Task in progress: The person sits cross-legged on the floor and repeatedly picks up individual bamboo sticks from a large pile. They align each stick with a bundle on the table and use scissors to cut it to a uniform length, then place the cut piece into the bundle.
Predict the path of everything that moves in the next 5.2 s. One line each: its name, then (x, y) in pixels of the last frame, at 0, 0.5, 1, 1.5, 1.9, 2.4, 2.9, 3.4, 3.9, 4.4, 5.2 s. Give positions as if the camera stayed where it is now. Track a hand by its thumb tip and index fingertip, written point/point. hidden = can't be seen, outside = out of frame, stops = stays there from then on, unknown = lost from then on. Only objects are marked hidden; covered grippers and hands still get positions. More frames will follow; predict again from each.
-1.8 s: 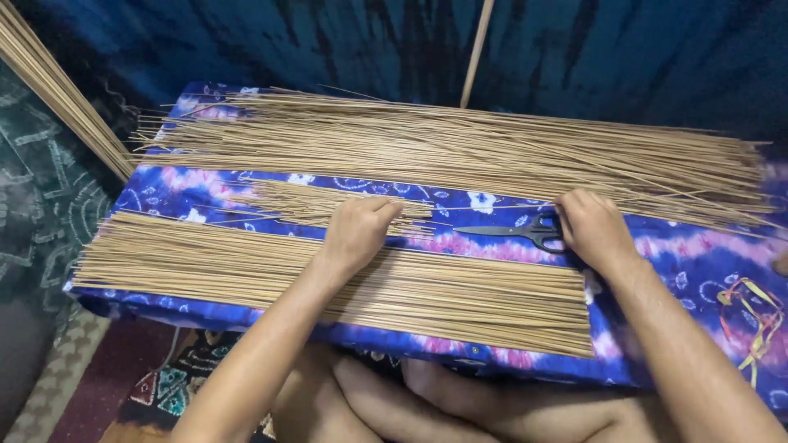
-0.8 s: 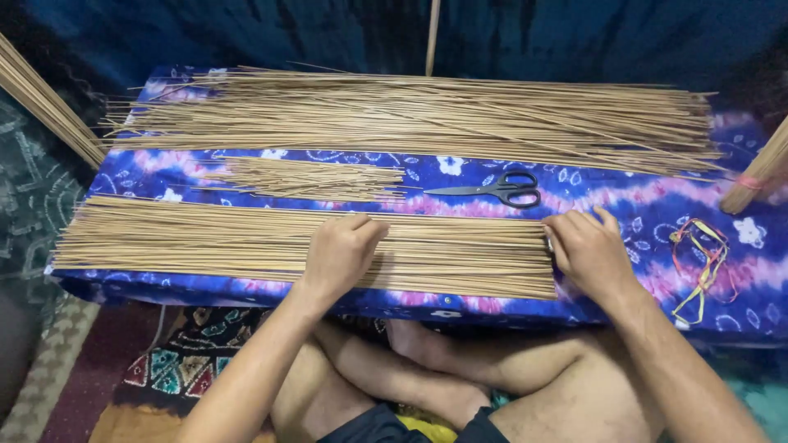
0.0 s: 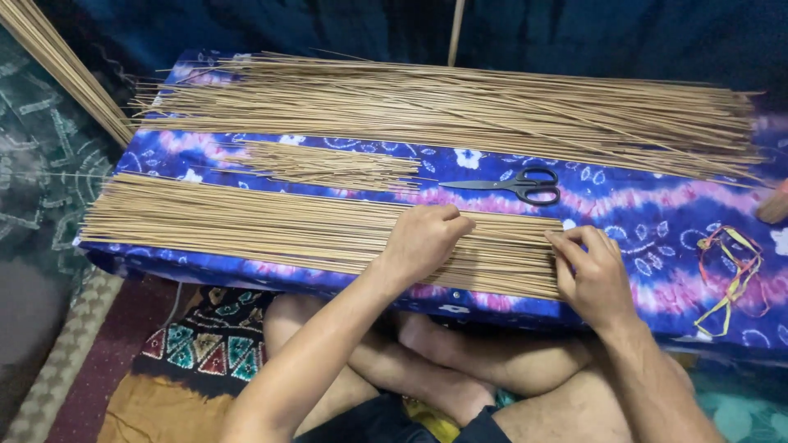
long thin bamboo stick: (295, 203) (311, 215) (311, 223) (314, 224) (316, 220) (319, 220) (320, 232) (320, 233) (317, 234) (313, 262) (336, 288)
left hand: (464, 223)/(463, 233) (461, 235)/(468, 231) (455, 251)/(464, 237) (448, 252)/(461, 238) (455, 251)/(461, 235) (459, 254)/(464, 238) (458, 262)/(464, 249) (456, 265)/(466, 247) (456, 259)/(468, 241) (464, 255)/(479, 251) (493, 264)/(496, 274)
right hand: (556, 247)/(546, 240) (565, 257)/(564, 248) (563, 263)/(558, 254) (562, 265)/(557, 255) (558, 263)/(555, 258) (562, 262)/(557, 258) (562, 266)/(558, 261) (560, 269)/(557, 263) (568, 269)/(563, 264) (583, 251)/(584, 237) (585, 258)/(604, 229)

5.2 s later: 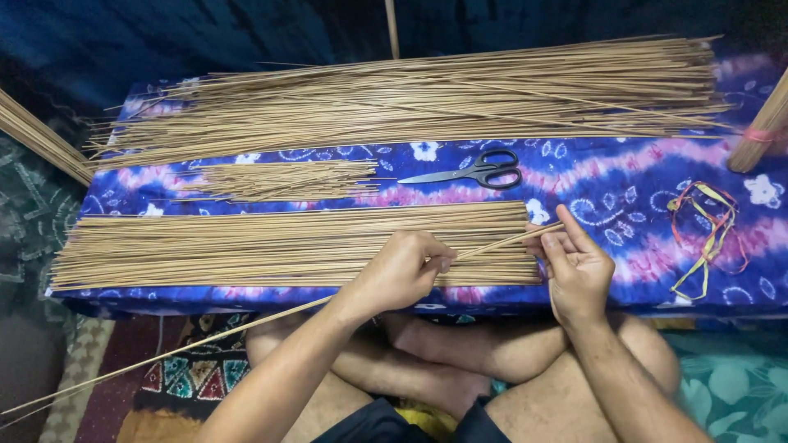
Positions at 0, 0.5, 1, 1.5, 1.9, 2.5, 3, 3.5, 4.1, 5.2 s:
long thin bamboo stick: (295, 309) (298, 308) (299, 314) (293, 314) (260, 315) (265, 295) (305, 261) (397, 243) (484, 269) (550, 316)
left hand: (446, 263)/(451, 272) (447, 262)/(455, 270) (445, 266)/(456, 270) (443, 271)/(453, 275) (419, 283)/(421, 293) (436, 272)/(446, 269) (408, 254)/(408, 265) (376, 251)/(377, 237) (392, 262)/(387, 221) (432, 280)/(429, 235)
right hand: (549, 240)/(565, 208) (552, 237)/(571, 203) (552, 239)/(564, 203) (561, 238)/(563, 216) (540, 261)/(535, 246) (473, 270)/(474, 272) (465, 274)/(472, 275) (521, 269)/(513, 262) (505, 281)/(492, 272) (464, 302)/(445, 276)

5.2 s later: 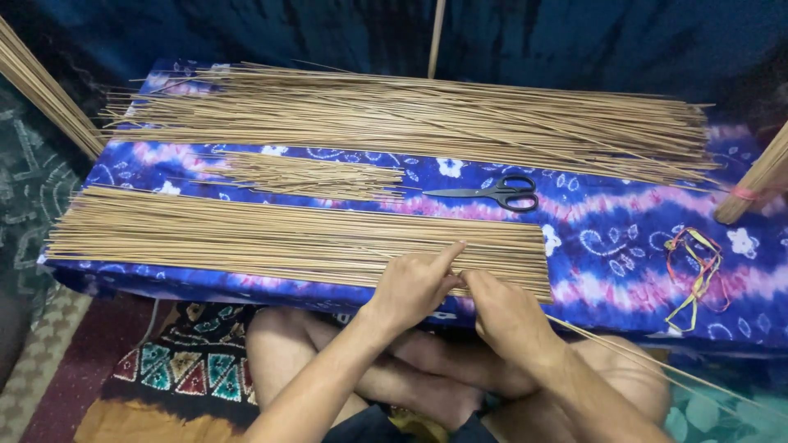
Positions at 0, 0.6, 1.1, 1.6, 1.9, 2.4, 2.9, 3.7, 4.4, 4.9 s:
black-handled scissors: (491, 193) (491, 193) (491, 193) (491, 193) (489, 190) (497, 193) (491, 208) (455, 231) (463, 221) (503, 191)
long thin bamboo stick: (566, 325) (573, 345) (509, 311) (480, 321) (463, 323) (458, 325) (467, 337) (468, 337) (468, 339) (477, 335)
left hand: (457, 282)/(460, 239) (437, 272)/(444, 234) (412, 229)/(417, 218) (414, 226)/(413, 218) (404, 232)/(403, 223) (406, 243)/(406, 234) (412, 241)/(412, 231) (419, 247)/(422, 237) (423, 246)/(424, 237) (414, 241)/(413, 233)
right hand: (482, 306)/(467, 280) (493, 312)/(469, 275) (494, 288)/(467, 272) (467, 297)/(446, 278) (518, 205)/(511, 189) (523, 201)/(519, 186) (509, 230)/(521, 215) (455, 258)/(492, 237) (466, 245)/(495, 228) (529, 208)/(529, 194)

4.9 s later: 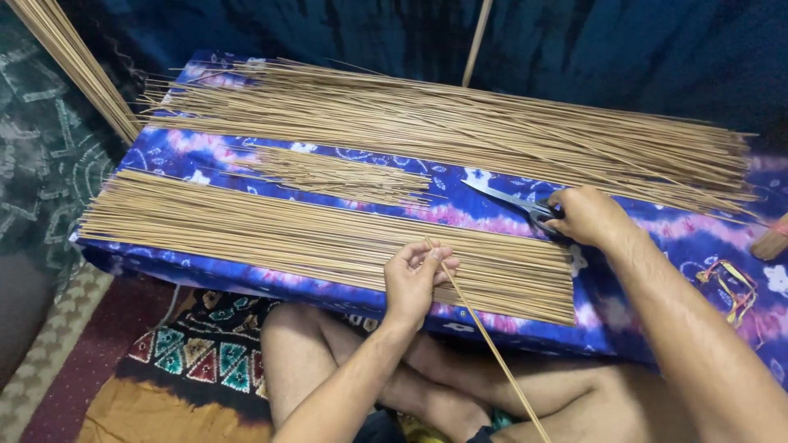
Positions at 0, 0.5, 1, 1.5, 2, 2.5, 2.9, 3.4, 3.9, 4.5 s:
long thin bamboo stick: (496, 352) (536, 332) (570, 286) (584, 298) (490, 267) (414, 247) (381, 239) (362, 230) (354, 232) (350, 238)
left hand: (437, 251)/(436, 243) (404, 203)/(400, 196) (321, 191)/(288, 189) (469, 266)/(467, 267) (445, 263)/(448, 258) (418, 253)/(421, 252) (468, 259)/(472, 259) (446, 244)/(447, 246) (435, 249)/(438, 250) (436, 256)/(436, 256)
right hand: (553, 226)/(554, 211) (477, 269)/(457, 278) (512, 264)/(507, 274) (498, 278)/(484, 276) (520, 277)/(517, 280) (559, 274)/(547, 268) (544, 272)/(535, 267) (591, 275)/(591, 263) (581, 277)/(584, 265) (576, 276)/(580, 265)

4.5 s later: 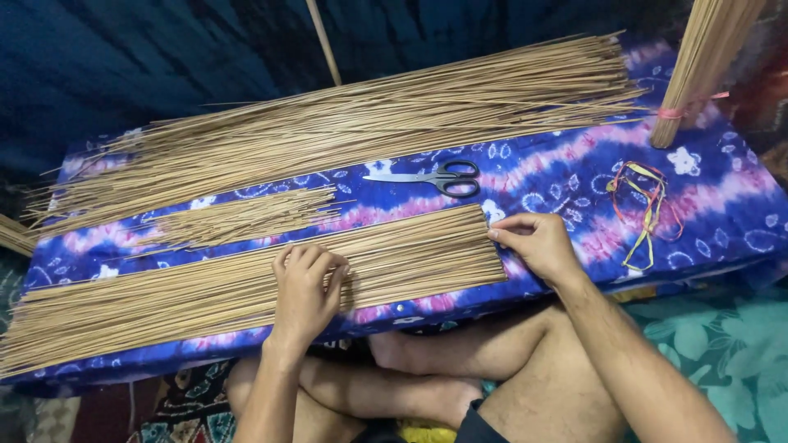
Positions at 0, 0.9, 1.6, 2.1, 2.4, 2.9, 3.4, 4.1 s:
left hand: (346, 268)/(346, 268) (353, 271)/(338, 239) stops
right hand: (493, 235)/(494, 223) (465, 276)/(494, 213) (465, 275)/(496, 211) (465, 270)/(492, 217) (465, 263)/(489, 213) (464, 263)/(487, 211) (465, 265)/(490, 211) (466, 291)/(491, 222)

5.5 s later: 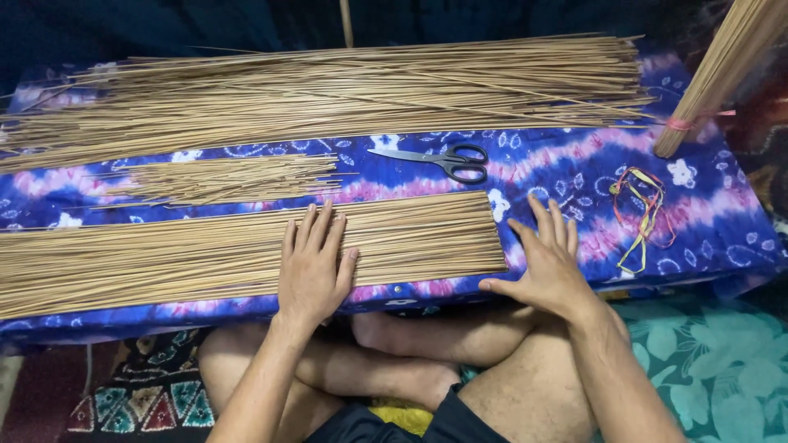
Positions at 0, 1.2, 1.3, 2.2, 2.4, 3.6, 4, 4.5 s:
left hand: (356, 249)/(344, 216) (359, 250)/(347, 218) (359, 249)/(347, 218) (352, 254)/(336, 222) (348, 257)/(337, 227) (302, 109)/(299, 107) (287, 104)/(287, 105) (303, 120)/(310, 113)
right hand: (484, 286)/(510, 222) (479, 309)/(509, 244) (481, 310)/(509, 245) (486, 305)/(516, 239) (476, 276)/(500, 218) (371, 142)/(369, 127) (380, 148)/(378, 127) (418, 147)/(420, 127)

